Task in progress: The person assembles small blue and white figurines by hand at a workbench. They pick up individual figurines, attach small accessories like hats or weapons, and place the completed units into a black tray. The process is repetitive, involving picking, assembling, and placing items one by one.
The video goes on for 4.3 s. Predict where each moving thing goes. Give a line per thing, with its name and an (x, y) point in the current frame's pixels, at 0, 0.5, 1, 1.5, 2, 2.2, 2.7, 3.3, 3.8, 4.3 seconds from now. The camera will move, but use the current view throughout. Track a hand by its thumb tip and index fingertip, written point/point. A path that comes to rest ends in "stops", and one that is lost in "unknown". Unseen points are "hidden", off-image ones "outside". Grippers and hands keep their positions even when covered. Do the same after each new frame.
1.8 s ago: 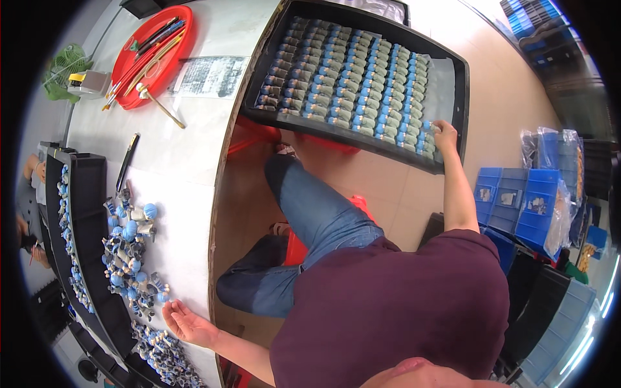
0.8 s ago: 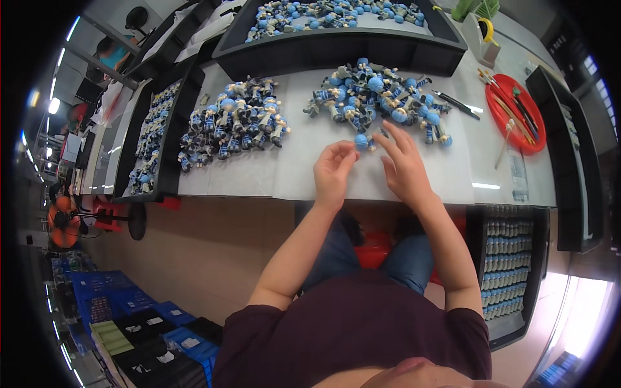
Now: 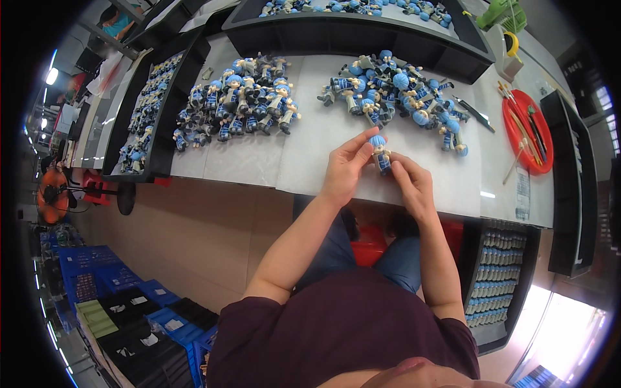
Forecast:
blue-haired figurine: (380, 154) (381, 156) (380, 158) (381, 154) (381, 155) (385, 153) (380, 154) (487, 226) (465, 339) hidden
left hand: (371, 145)/(377, 130) (369, 145)/(377, 132) (367, 142)/(379, 133) (368, 143)/(376, 131) (369, 143)/(377, 131) (374, 146)/(378, 132) (367, 150)/(372, 131) (357, 147)/(366, 138) (343, 139)/(351, 130) (347, 144)/(354, 137)
right hand: (395, 163)/(387, 155) (395, 169)/(387, 157) (388, 175)/(388, 159) (388, 173)/(388, 156) (384, 177)/(390, 156) (392, 174)/(400, 155) (395, 172)/(402, 145) (484, 234)/(495, 225) (464, 343)/(470, 340) (460, 337)/(465, 335)

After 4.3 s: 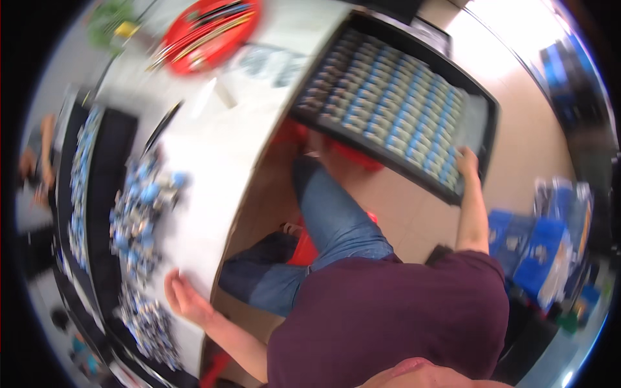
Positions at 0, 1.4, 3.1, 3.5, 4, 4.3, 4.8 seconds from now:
blue-haired figurine: hidden (179, 267) (137, 328) hidden hidden hidden hidden
blue-haired figurine: hidden (153, 269) (153, 269) (158, 266) (164, 282) stops
left hand: (174, 282)/(170, 272) (169, 275)/(163, 258) (140, 306)/(133, 310) (149, 297)/(140, 293) (164, 276)/(157, 264) (165, 275)/(159, 261) (167, 274)/(161, 258)
right hand: (461, 158)/(462, 151) (191, 270)/(182, 261) (185, 262)/(175, 257) (177, 251)/(169, 240) (185, 266)/(177, 254) stops

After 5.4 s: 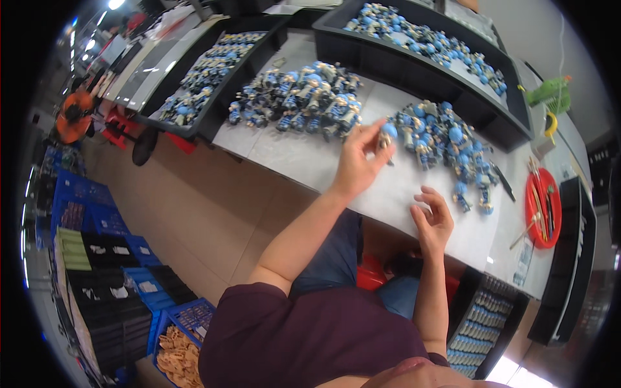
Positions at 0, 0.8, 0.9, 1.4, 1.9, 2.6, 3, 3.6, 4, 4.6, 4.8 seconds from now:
blue-haired figurine: (461, 195) (461, 195) (461, 195) (437, 191) (418, 190) (416, 190) (419, 190) (333, 95) (250, 84) hidden hidden
left hand: (388, 148)/(382, 120) (189, 106)/(188, 99) (189, 106)/(189, 96) (385, 163)/(394, 152) (409, 174)/(419, 169) (407, 174)/(418, 169) (409, 176)/(418, 169) (338, 107)/(327, 88) (251, 78)/(245, 76) (274, 87)/(270, 74) (341, 123)/(343, 109)
right hand: (413, 208)/(423, 195) (418, 209)/(425, 200) (443, 209)/(450, 202) (440, 203)/(440, 194) (419, 206)/(418, 195) (416, 209)/(420, 197) (413, 211)/(423, 198) (418, 209)/(421, 197) (417, 211)/(421, 200) (481, 213)/(493, 205) (480, 211)/(492, 204)

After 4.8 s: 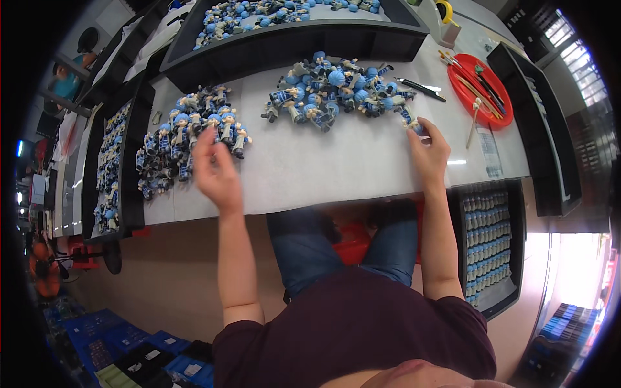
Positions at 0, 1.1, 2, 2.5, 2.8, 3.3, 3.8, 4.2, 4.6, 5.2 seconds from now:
blue-haired figurine: (411, 121) (336, 164) (327, 157) stops
left hand: (220, 144)/(213, 131) (327, 154)/(332, 140) (316, 149)/(321, 134) (309, 145)/(319, 133) stops
right hand: (411, 132)/(420, 119) (344, 156)/(344, 141) (331, 179)/(333, 151) (331, 178)/(335, 153) (334, 173)/(335, 155) (338, 169)/(334, 154) (336, 172)/(335, 155) (334, 174)/(335, 154) (335, 173)/(335, 156) (338, 170)/(333, 153)

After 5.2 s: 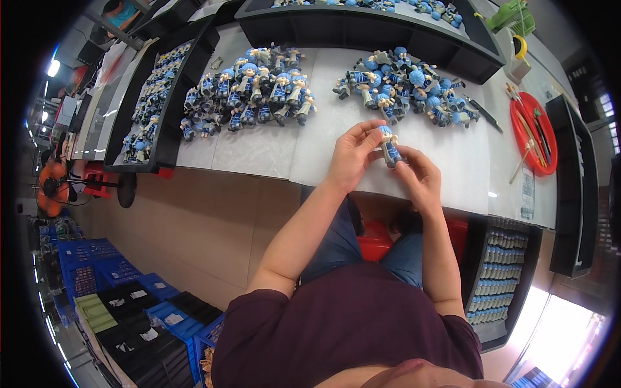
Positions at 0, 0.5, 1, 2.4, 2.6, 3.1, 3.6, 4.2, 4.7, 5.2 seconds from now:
blue-haired figurine: (388, 146) (388, 147) (393, 149) (394, 152) (392, 153) (391, 160) (393, 163) (390, 159) (390, 156) (386, 149)
left hand: (377, 131)/(384, 123) (378, 132)/(386, 123) (385, 140)/(389, 130) (386, 140)/(393, 131) (385, 138)/(393, 131) (387, 144)/(397, 136) (391, 150)/(399, 142) (388, 142)/(396, 136) (384, 137)/(394, 132) (375, 129)/(390, 126)
right hand: (397, 165)/(396, 148) (394, 166)/(395, 149) (393, 166)/(400, 150) (392, 166)/(399, 155) (395, 165)/(398, 155) (395, 166)/(404, 152) stops

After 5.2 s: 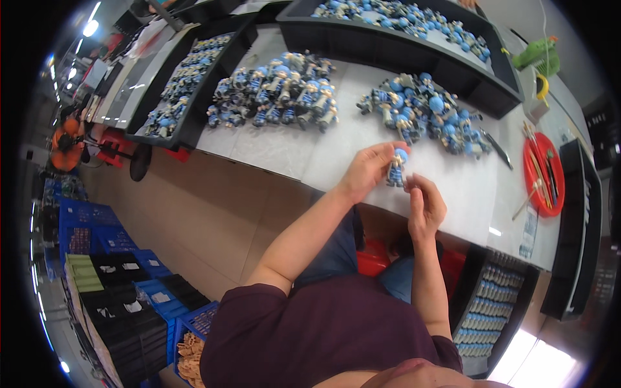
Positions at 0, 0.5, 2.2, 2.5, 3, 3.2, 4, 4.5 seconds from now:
blue-haired figurine: (397, 168) (267, 70) hidden hidden hidden hidden hidden hidden
left hand: (389, 147)/(405, 147) (275, 69)/(264, 56) (384, 145)/(396, 135) (383, 146)/(395, 138) (381, 146)/(396, 138) (380, 144)/(395, 139) (381, 143)/(392, 140) (382, 157)/(391, 137)
right hand: (413, 188)/(414, 177) (415, 188)/(414, 177) (391, 181)/(404, 171) (390, 182)/(404, 173) (389, 181)/(404, 173) (389, 182)/(405, 172) (389, 181)/(405, 169) (391, 179)/(405, 165)

